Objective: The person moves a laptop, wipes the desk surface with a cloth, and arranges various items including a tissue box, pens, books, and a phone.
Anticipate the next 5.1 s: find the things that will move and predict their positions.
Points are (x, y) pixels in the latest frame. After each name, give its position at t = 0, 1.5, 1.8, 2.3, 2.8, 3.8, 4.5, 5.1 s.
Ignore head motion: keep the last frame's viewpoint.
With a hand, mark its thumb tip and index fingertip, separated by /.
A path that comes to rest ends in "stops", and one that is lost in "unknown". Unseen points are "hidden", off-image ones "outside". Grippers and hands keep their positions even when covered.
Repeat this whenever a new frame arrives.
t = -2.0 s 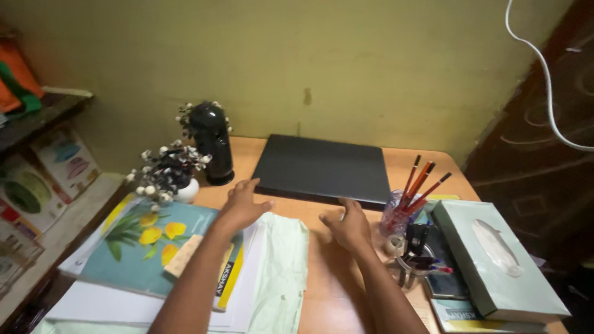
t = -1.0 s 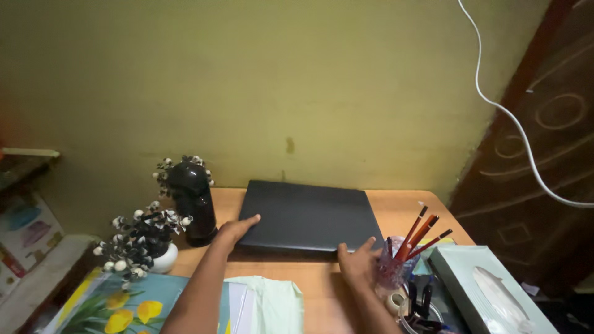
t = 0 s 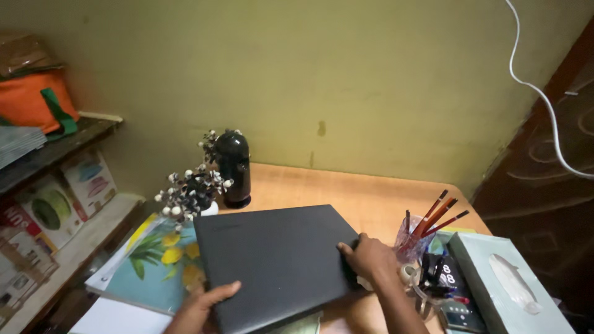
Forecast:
closed black laptop: (276, 264) (295, 274) stops
crumpled white tissue: (363, 282) (288, 203) (279, 200) (267, 168) (304, 167) (306, 173) (313, 198) (281, 218)
left hand: (236, 281)/(236, 264) (252, 218)/(251, 218) (251, 216)/(250, 218) (250, 214)/(249, 212) (252, 218)/(251, 205) (273, 218)/(275, 209) (274, 224)/(269, 189) (266, 218)/(262, 211)
right hand: (338, 244)/(361, 242) (290, 210)/(288, 200) (280, 206)/(281, 200) (264, 177)/(266, 175) (293, 181)/(300, 168) (304, 186)/(309, 172) (305, 214)/(306, 209) (291, 222)/(299, 221)

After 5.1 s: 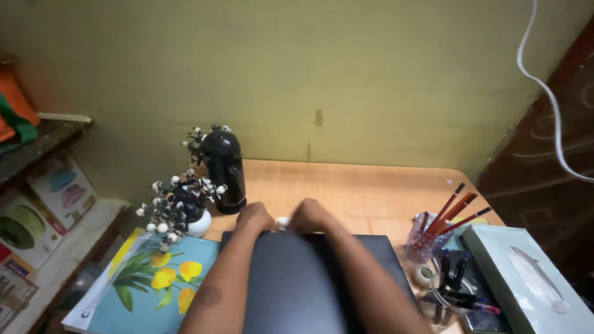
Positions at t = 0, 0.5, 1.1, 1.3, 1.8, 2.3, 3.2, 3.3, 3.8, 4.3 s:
crumpled white tissue: (283, 223) (290, 226) (318, 218) (325, 214) hidden hidden (418, 166) (447, 151) (403, 212) (407, 190)
glossy black bottle: (225, 172) (225, 172) (232, 172) (231, 170) (317, 159) (328, 148) stops
left hand: (268, 226)/(262, 218) (266, 226)/(258, 220) (250, 172)/(203, 144) (250, 176)/(200, 147) (331, 166)/(299, 136) (341, 153)/(315, 126) (415, 187)/(399, 166) (419, 194)/(405, 173) (368, 205)/(367, 193) (370, 209)/(362, 190)
right hand: (294, 227)/(303, 225) (297, 233)/(291, 221) (318, 222)/(320, 216) (323, 222)/(324, 212) (336, 213)/(337, 208) (337, 216)/(340, 208) (431, 164)/(420, 160) (459, 153)/(451, 147) (414, 211)/(404, 205) (418, 196)/(413, 187)

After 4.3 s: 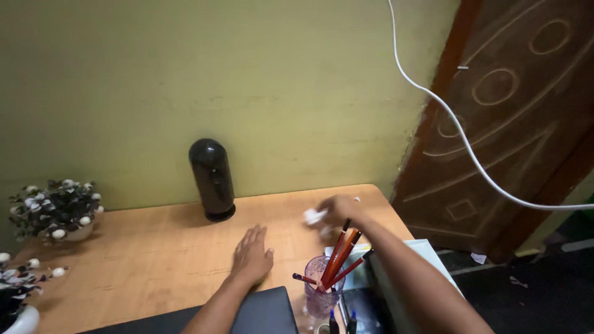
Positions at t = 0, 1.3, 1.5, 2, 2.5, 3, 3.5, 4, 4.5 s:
crumpled white tissue: (314, 216) (303, 191) (348, 185) (281, 227) (373, 178) (340, 206) (303, 236) (317, 231) (257, 224)
left hand: (271, 250)/(261, 227) (278, 260)/(266, 226) (272, 260)/(290, 236) (282, 256)/(271, 211) (278, 257)/(275, 221) (285, 257)/(279, 227) (285, 259)/(279, 228) (255, 224)/(248, 205) (250, 230)/(247, 213)
right hand: (326, 221)/(320, 212) (295, 213)/(294, 195) (338, 205)/(338, 192) (288, 251)/(276, 240) (372, 188)/(369, 181) (362, 226)/(367, 223) (318, 241)/(310, 232) (333, 236)/(321, 225) (271, 226)/(265, 224)

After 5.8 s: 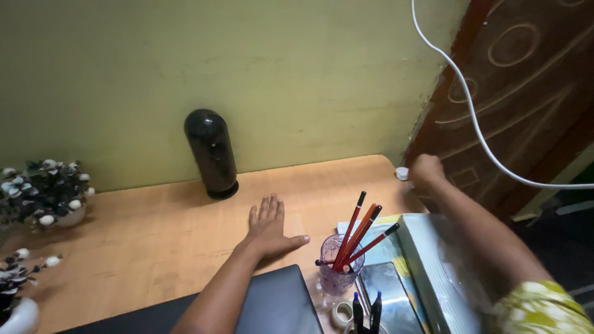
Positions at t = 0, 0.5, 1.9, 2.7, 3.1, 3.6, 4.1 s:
crumpled white tissue: (402, 173) (388, 199) (408, 164) outside outside outside (242, 332)
artificial plant in white pot: (19, 289) (19, 289) (19, 289) (19, 289) outside outside (252, 196)
left hand: (306, 242)/(277, 199) (305, 254)/(287, 203) (289, 234)/(280, 207) outside outside (21, 312)/outside (254, 203)/(238, 175)
right hand: (408, 172)/(414, 172) (393, 200)/(401, 195) (419, 171)/(417, 158) outside outside outside outside

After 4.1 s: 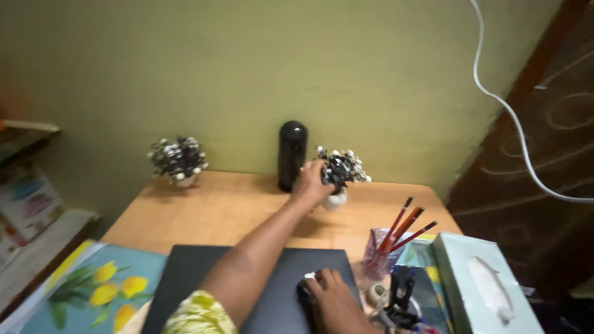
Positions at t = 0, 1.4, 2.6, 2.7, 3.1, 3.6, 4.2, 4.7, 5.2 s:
crumpled white tissue: (310, 276) (432, 202) hidden hidden hidden hidden hidden hidden (367, 250)
artificial plant in white pot: (339, 176) (386, 176) stops
purple cup of pencils: (381, 253) (381, 253) (330, 185) (325, 181) stops
clear glass of pens: (401, 308) (401, 308) (401, 308) (401, 308) (401, 308) (401, 308) (394, 302) (269, 193) (238, 179)
left hand: (333, 187)/(325, 166) (366, 200)/(366, 175) (337, 198)/(325, 176) (335, 193)/(324, 175) (336, 188)/(319, 171) (345, 242)/(335, 206) (400, 327)/(395, 282) (283, 204)/(263, 186) (250, 185)/(227, 172)
right hand: (320, 306)/(308, 285) (429, 229)/(424, 210) (386, 244)/(384, 238) (387, 243)/(384, 235) (387, 244)/(385, 236) (384, 243)/(382, 239) (386, 246)/(384, 248) (385, 244)/(380, 245) (373, 242)/(365, 240)

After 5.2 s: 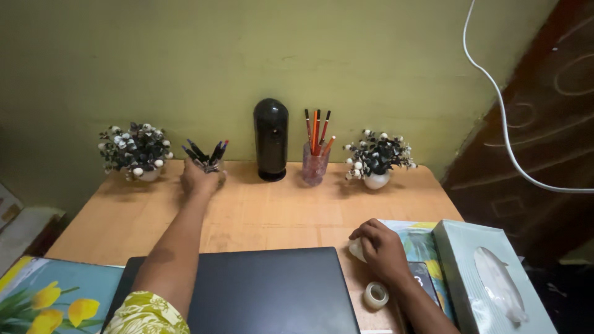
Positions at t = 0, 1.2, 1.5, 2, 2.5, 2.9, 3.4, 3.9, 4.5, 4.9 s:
closed black laptop: (234, 297) (234, 297) (234, 297) (234, 297) (234, 297) (234, 297) (234, 297) (234, 297) (250, 325) (216, 316)
crumpled white tissue: (357, 249) (372, 295) (289, 323) (258, 253) (254, 240) (240, 239) (233, 244) (328, 297) (353, 306) (316, 292)
small tape roll: (376, 295) (366, 302) (275, 265) (313, 174) (334, 118) (313, 148) stops
left hand: (224, 174)/(196, 160) outside/(266, 312) (291, 314)/(295, 278) (243, 260)/(247, 246) (241, 255)/(244, 234) (225, 249)/(228, 221) (242, 254)/(248, 229) (201, 278)/(195, 244) (142, 304)/(119, 292) (86, 302)/(90, 287)
right hand: (365, 239)/(355, 237) (374, 311)/(374, 286) (272, 277)/(286, 261) (306, 186)/(328, 173) (326, 120)/(335, 114) (322, 120)/(325, 124) (239, 287)/(216, 257) (326, 274)/(336, 273) (345, 287)/(346, 265) (308, 261)/(313, 246)

